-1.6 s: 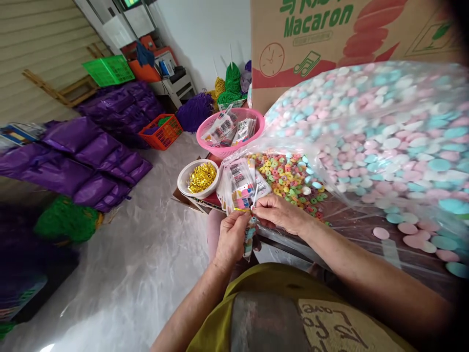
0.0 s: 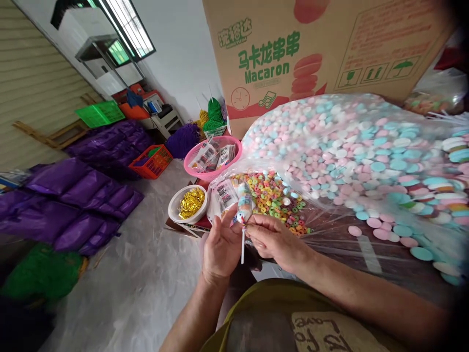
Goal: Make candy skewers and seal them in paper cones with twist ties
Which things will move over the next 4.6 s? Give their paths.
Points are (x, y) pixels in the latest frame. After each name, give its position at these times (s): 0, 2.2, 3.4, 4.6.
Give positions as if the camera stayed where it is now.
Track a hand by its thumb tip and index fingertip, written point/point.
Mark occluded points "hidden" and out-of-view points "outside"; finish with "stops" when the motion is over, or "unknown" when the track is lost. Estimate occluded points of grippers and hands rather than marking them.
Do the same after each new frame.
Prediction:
left hand: (221, 213)/(240, 206) (279, 256)/(269, 259) (226, 231)/(220, 223) (338, 246)/(328, 253)
right hand: (244, 229)/(257, 237) (332, 290)/(339, 300) (234, 201)/(233, 203) (378, 240)/(379, 252)

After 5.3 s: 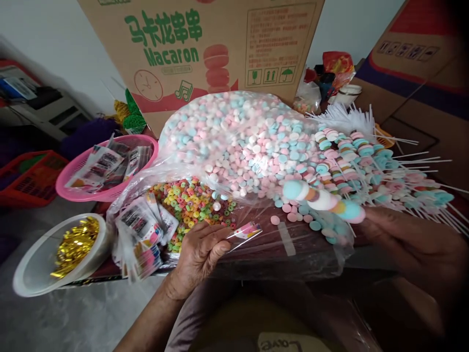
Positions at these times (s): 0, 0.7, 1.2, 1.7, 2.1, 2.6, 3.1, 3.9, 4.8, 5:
clear printed candy wrapper: (243, 235) (234, 243) (227, 242) (229, 244) (229, 247) (236, 265) (249, 269) hidden (221, 283) (221, 279)
pastel candy skewer: (323, 200) (291, 227) (280, 224) (284, 225) (276, 244) (269, 259) (264, 264) hidden (219, 290) (217, 291)
left hand: (227, 244)/(236, 235) (225, 265)/(228, 245) (214, 267)/(218, 259) (212, 264)/(221, 249) (213, 256)/(219, 242) (247, 279)/(249, 269) (263, 290)/(262, 268) (267, 274)/(261, 233) (225, 245)/(229, 233) (231, 265)/(238, 272)
right hand: (364, 227)/(344, 213) (333, 245)/(313, 228) (317, 241)/(303, 231) (329, 238)/(307, 223) (323, 244)/(300, 238) (310, 248)/(291, 259) (287, 256)/(300, 264) (260, 258)/(266, 269) (234, 255)/(241, 267) (229, 258)/(235, 268)

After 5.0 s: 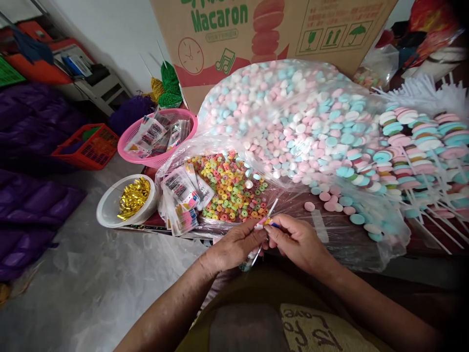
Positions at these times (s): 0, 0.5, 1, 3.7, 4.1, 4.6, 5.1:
clear printed candy wrapper: (256, 244) (241, 263) hidden (227, 246) (241, 237) (263, 219) (278, 230)
pastel candy skewer: (253, 253) (240, 265) hidden (227, 250) (241, 242) (264, 223) (277, 234)
white bowl of gold twist ties: (128, 200) (128, 200) (128, 200) (281, 190) (283, 189) (287, 191) (282, 190)
left hand: (270, 233)/(273, 242) (265, 234)/(263, 253) (249, 252)/(253, 243) (233, 225)/(229, 232) (249, 218)/(246, 224) (273, 190)/(267, 196) (296, 204)/(289, 207)
right hand: (266, 228)/(270, 238) (272, 234)/(256, 226) (259, 250)/(270, 266) (296, 183)/(292, 188) (292, 178)/(285, 179) (296, 164)/(293, 153) (307, 167)/(293, 170)

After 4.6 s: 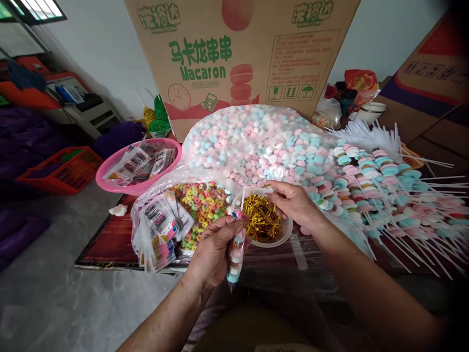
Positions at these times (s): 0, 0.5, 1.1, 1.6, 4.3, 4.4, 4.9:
clear printed candy wrapper: (235, 252) (249, 263) (240, 256) (238, 270) (178, 289) (175, 293) hidden
pastel candy skewer: (235, 256) (249, 268) (240, 259) (237, 274) (176, 291) (169, 302) hidden
gold twist tie: hidden hidden (282, 211) (247, 239) hidden hidden hidden
left hand: (243, 222)/(240, 228) (264, 235)/(261, 238) (250, 231)/(247, 234) (245, 236)/(247, 254) (100, 288)/(169, 236) (153, 280)/(170, 237) (299, 308)/(291, 315)
right hand: (268, 194)/(266, 182) (273, 199)/(264, 200) (278, 223)/(271, 224) (250, 244)/(246, 235) (168, 265)/(172, 277) (186, 270)/(193, 284) (336, 318)/(317, 305)

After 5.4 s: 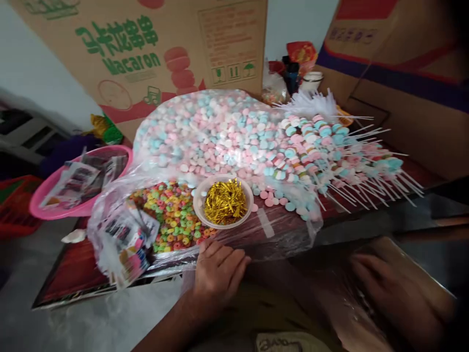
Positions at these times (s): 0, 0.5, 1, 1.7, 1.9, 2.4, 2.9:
clear printed candy wrapper: hidden hidden hidden (172, 246) (196, 237) (232, 240) (226, 224)
left hand: (245, 260)/(246, 261) (109, 279)/(97, 271) (145, 257)/(105, 252) (139, 252)/(151, 238) (165, 243)/(170, 237) (229, 242)/(223, 251) (210, 235)/(216, 231)

